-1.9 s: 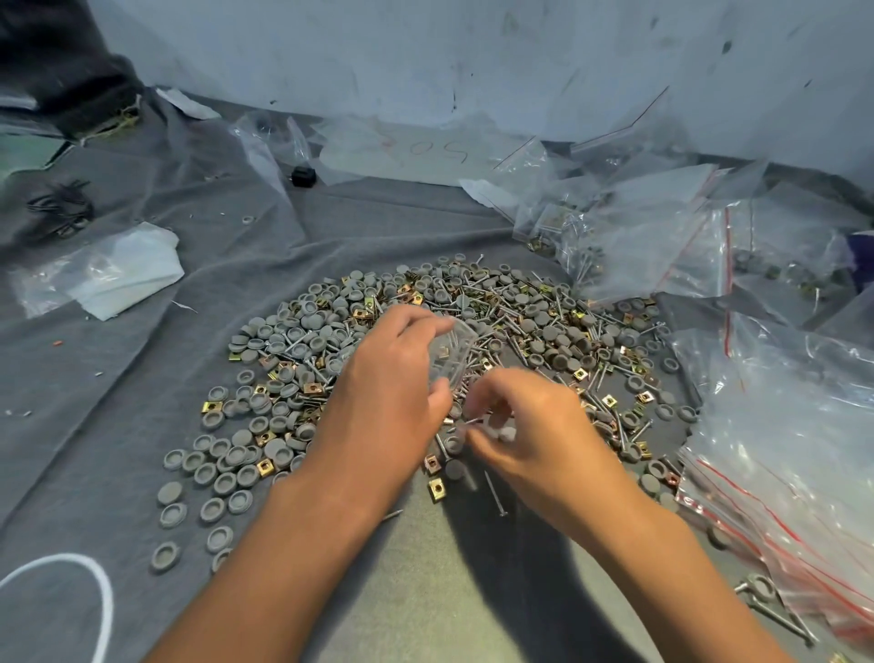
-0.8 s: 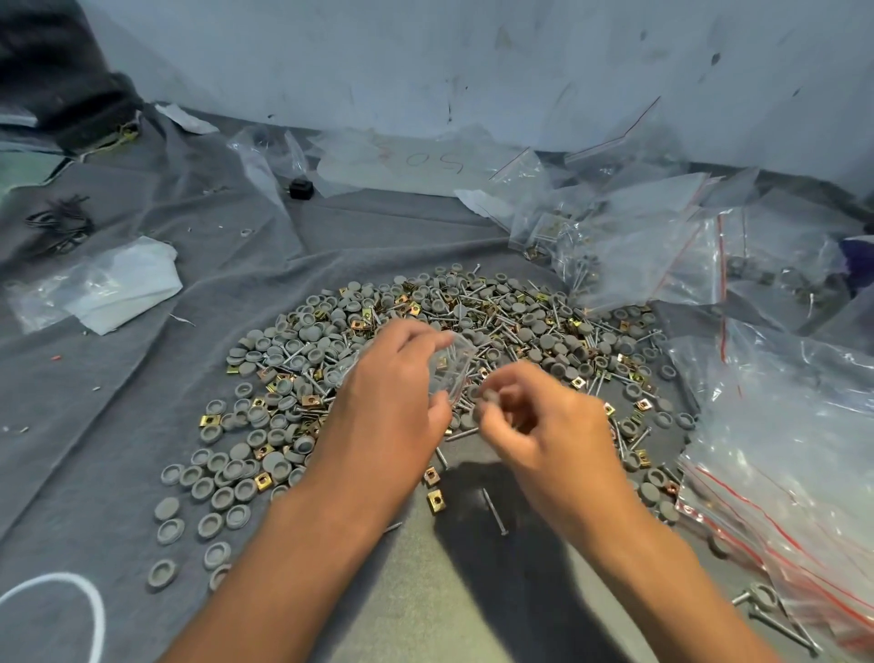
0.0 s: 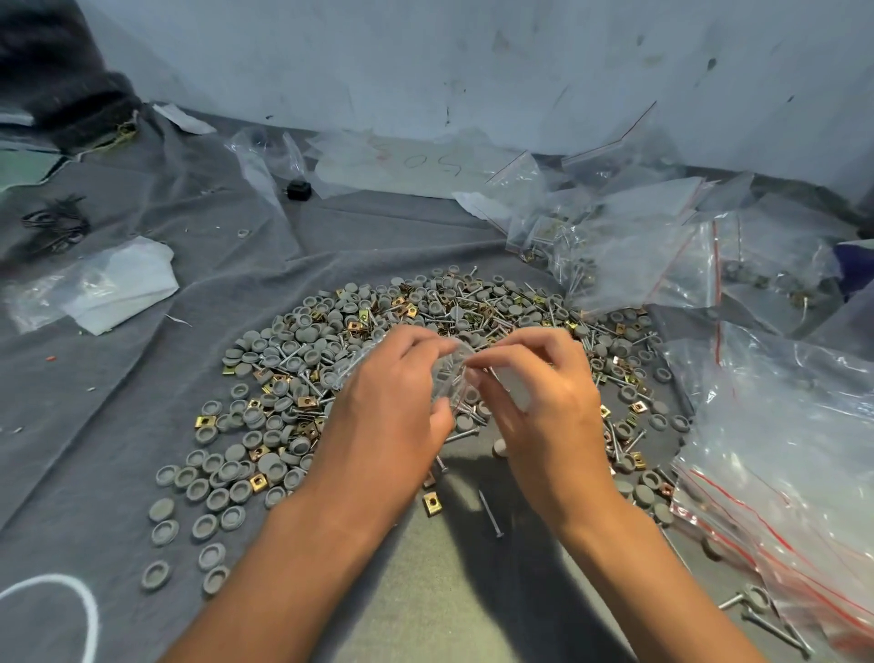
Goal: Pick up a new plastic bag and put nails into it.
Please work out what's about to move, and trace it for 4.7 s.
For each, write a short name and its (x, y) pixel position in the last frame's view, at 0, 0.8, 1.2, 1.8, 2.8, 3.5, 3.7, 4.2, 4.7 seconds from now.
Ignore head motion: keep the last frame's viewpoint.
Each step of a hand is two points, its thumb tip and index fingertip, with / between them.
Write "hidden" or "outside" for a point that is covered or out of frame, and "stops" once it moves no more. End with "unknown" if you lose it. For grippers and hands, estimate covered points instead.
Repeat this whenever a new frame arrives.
clear zip bag with red seal: (451, 375) (446, 374) (446, 375) (445, 379) (435, 368) (423, 346) (420, 351) (408, 336) (412, 349)
gray plastic cap: hidden (492, 416) (477, 357) (460, 369) hidden hidden hidden hidden hidden
left hand: (447, 398)/(459, 336) (443, 400)/(451, 332) (449, 405)/(456, 338) (447, 405)/(460, 338) (431, 381)/(438, 337) (397, 364)/(411, 317) (377, 374)/(408, 326) (386, 359)/(393, 306) (412, 378)/(413, 312)
right hand: (475, 370)/(478, 357) (487, 411)/(495, 402) (468, 368)/(472, 359) (459, 375)/(464, 356) (488, 450)/(496, 437) (474, 437)/(480, 433) (475, 431)/(471, 418) (448, 438)/(439, 420) (465, 420)/(457, 425)

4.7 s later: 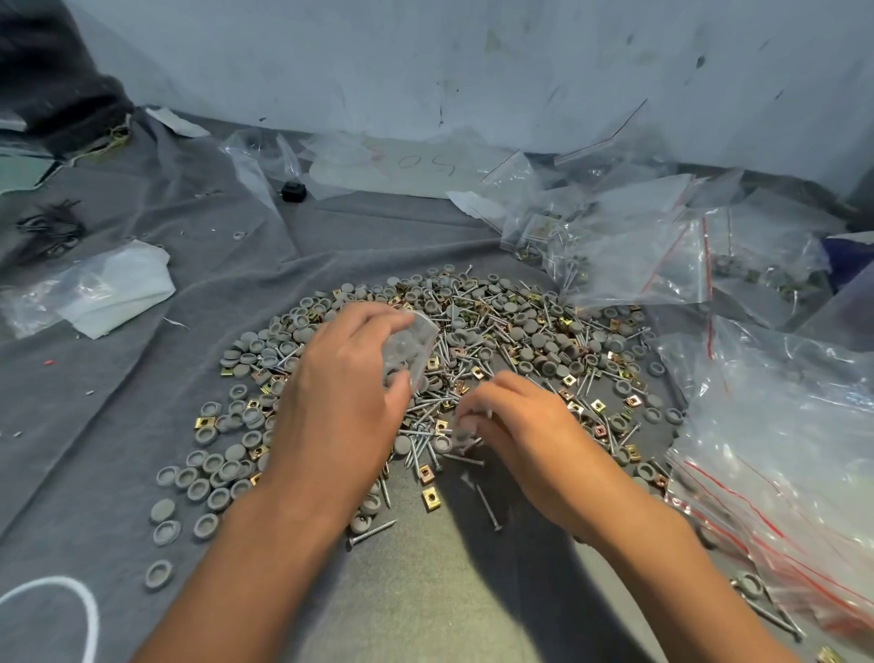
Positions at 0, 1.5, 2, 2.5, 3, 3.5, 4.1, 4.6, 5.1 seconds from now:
clear zip bag with red seal: (408, 347) (433, 364) (427, 380) (434, 388) (440, 393) (439, 394) (443, 379) (423, 353) (425, 372)
left hand: (409, 376)/(409, 310) (437, 389)/(445, 329) (455, 368)/(459, 363) (454, 363)/(459, 379) (445, 348)/(448, 368) (446, 345)/(449, 361) (438, 392)/(441, 369) (423, 367)/(425, 322) (431, 393)/(438, 329)
right hand: (462, 416)/(454, 421) (460, 367)/(456, 359) (461, 380)/(457, 362) (451, 392)/(467, 351) (475, 382)/(474, 358) (451, 383)/(472, 370) (449, 389)/(472, 378) (452, 443)/(459, 430) (423, 474)/(428, 462)

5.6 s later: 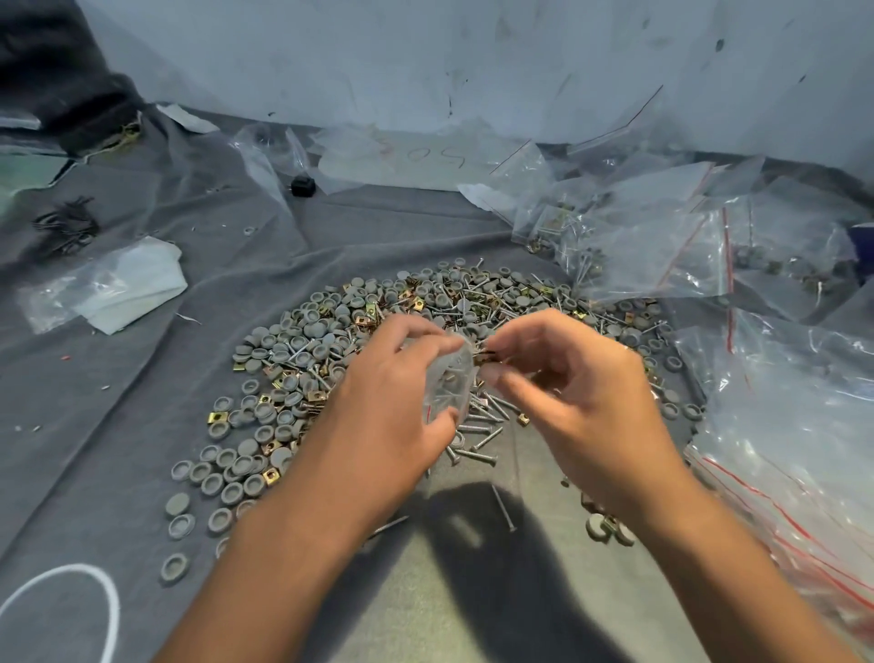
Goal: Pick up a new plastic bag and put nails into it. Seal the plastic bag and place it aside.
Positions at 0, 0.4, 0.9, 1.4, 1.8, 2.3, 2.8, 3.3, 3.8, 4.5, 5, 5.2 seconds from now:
clear zip bag with red seal: (448, 379) (442, 386) (450, 372) (445, 370) (440, 366) (446, 367) (446, 372) (452, 373) (468, 349) (491, 380) (494, 396) (491, 400)
brass square clip nut: (485, 357) (455, 374) hidden hidden hidden hidden hidden hidden hidden hidden hidden hidden
left hand: (459, 413)/(467, 338) (455, 409)/(470, 344) (461, 400)/(465, 333) (456, 395)/(460, 327) (453, 389)/(456, 321) (456, 398)/(460, 327) (454, 407)/(464, 339) (475, 390)/(470, 332) (459, 344)/(440, 311) (470, 346)/(431, 320) (496, 356)/(448, 309) (496, 366)/(442, 331)
right hand: (479, 378)/(486, 356) (467, 384)/(446, 351) (547, 332)/(555, 333) (513, 387)/(497, 383) (458, 410)/(440, 403) (469, 405)/(468, 400) (467, 381)/(473, 370) (504, 369)/(476, 357) (529, 325)/(545, 289) (528, 340)/(526, 333) (526, 363)/(519, 357) (545, 365)/(534, 357)

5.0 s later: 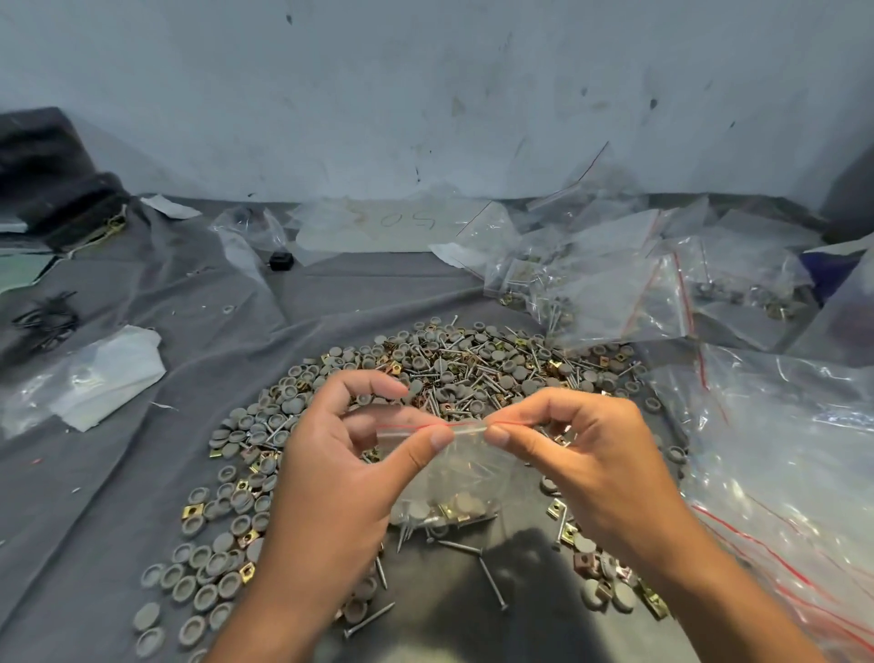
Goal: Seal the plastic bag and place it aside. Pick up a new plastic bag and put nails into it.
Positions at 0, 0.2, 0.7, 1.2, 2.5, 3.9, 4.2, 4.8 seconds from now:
clear zip bag with red seal: (451, 481) (447, 486) (468, 501) (520, 278) (613, 286) stops
clear zip bag with red seal: hidden hidden hidden hidden (819, 492) (444, 416) stops
left hand: (455, 434)/(406, 390) (456, 445)/(402, 412) (453, 468)/(456, 397) (377, 387)/(368, 351) (446, 416)/(442, 379) (384, 397)/(387, 395) (394, 402)/(385, 397) (427, 458)/(427, 443)
right hand: (489, 436)/(484, 428) (505, 438)/(498, 427) (489, 463)/(485, 457) (536, 206)/(534, 214) (807, 491)/(841, 458) (526, 421)/(487, 426) (500, 459)/(477, 436) (443, 457)/(463, 441)

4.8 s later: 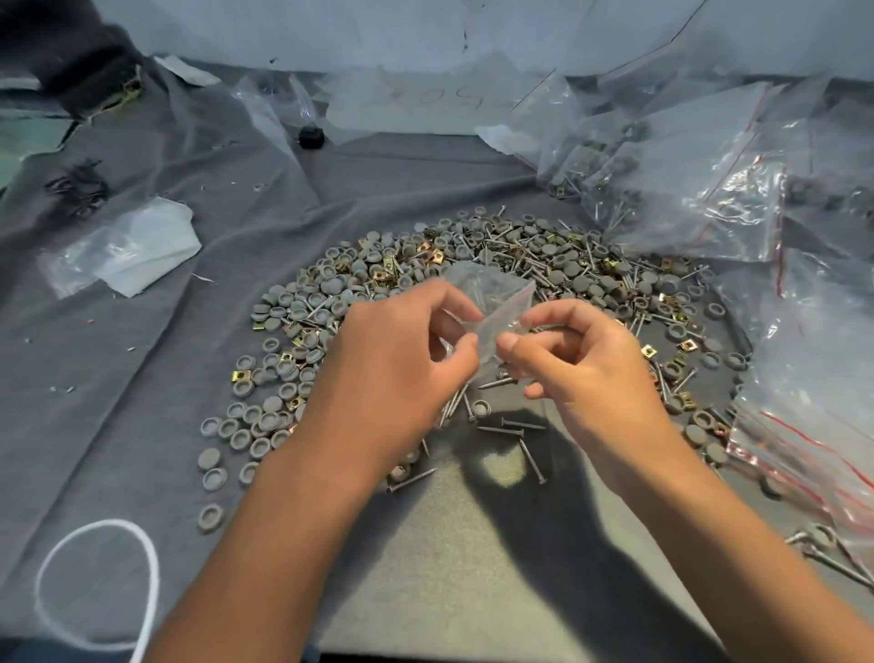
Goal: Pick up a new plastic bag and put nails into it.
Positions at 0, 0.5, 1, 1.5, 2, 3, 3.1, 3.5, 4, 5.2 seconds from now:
clear zip bag with red seal: (489, 312) (437, 266) (457, 299) (467, 315) (400, 275) (451, 318) (459, 322) (453, 326) (412, 287) (456, 316)
gray plastic cap: (399, 472) (399, 472) (399, 472) (399, 472) (401, 476) (483, 352) (477, 322) hidden hidden hidden
left hand: (479, 336)/(481, 319) (377, 286)/(408, 271) (437, 326)/(453, 296) (488, 362)/(480, 297) (414, 299)/(397, 237) (458, 345)/(455, 278) (463, 353)/(462, 287) (466, 354)/(469, 291) (425, 315)/(411, 250) (464, 351)/(466, 284)
right hand: (497, 335)/(518, 322) (390, 459)/(382, 419) (457, 374)/(449, 357) (482, 343)/(498, 325) (383, 499)/(382, 461) (480, 353)/(491, 342) (478, 331)/(496, 316) (470, 333)/(471, 313) (455, 369)/(465, 360) (468, 327)/(476, 318)

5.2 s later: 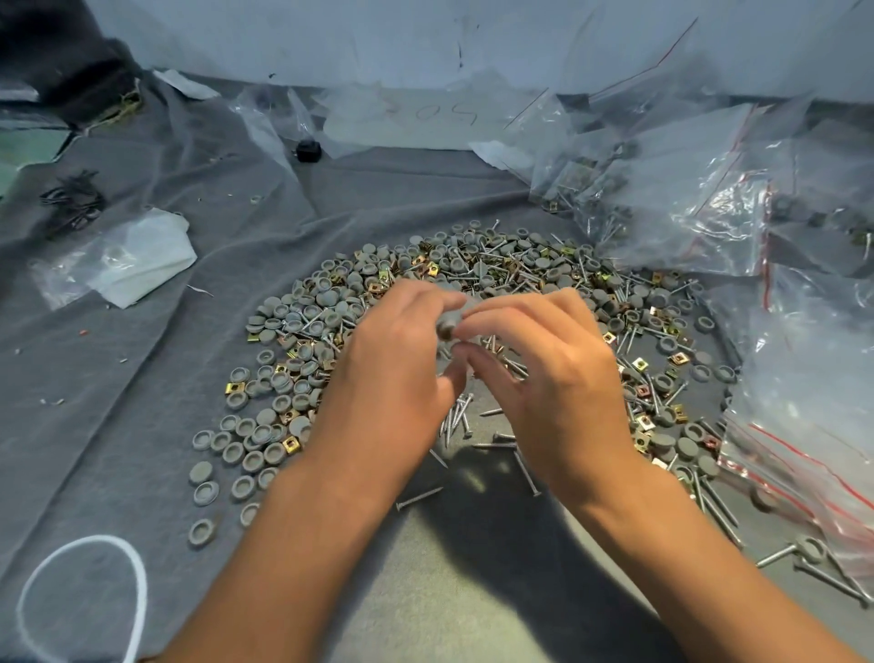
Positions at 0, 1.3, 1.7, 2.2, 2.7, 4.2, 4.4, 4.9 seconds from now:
clear zip bag with red seal: (451, 328) (443, 325) (463, 337) (470, 343) (471, 344) stops
silver nail: hidden (494, 444) (494, 444) (494, 444) (494, 444) (493, 444) (503, 445) (507, 360)
left hand: (459, 364)/(461, 297) (452, 352)/(446, 284) (466, 372)/(473, 303) (478, 370)/(476, 301) (480, 371)/(478, 300) (482, 376)/(479, 305) (485, 375)/(481, 302) (490, 376)/(486, 302)
right hand: (463, 340)/(471, 332) (503, 365)/(490, 357) (477, 352)/(487, 340) (490, 435)/(502, 426) (505, 428)/(501, 414) (499, 431)/(505, 427) (505, 419)/(505, 409) (531, 365)/(531, 358)

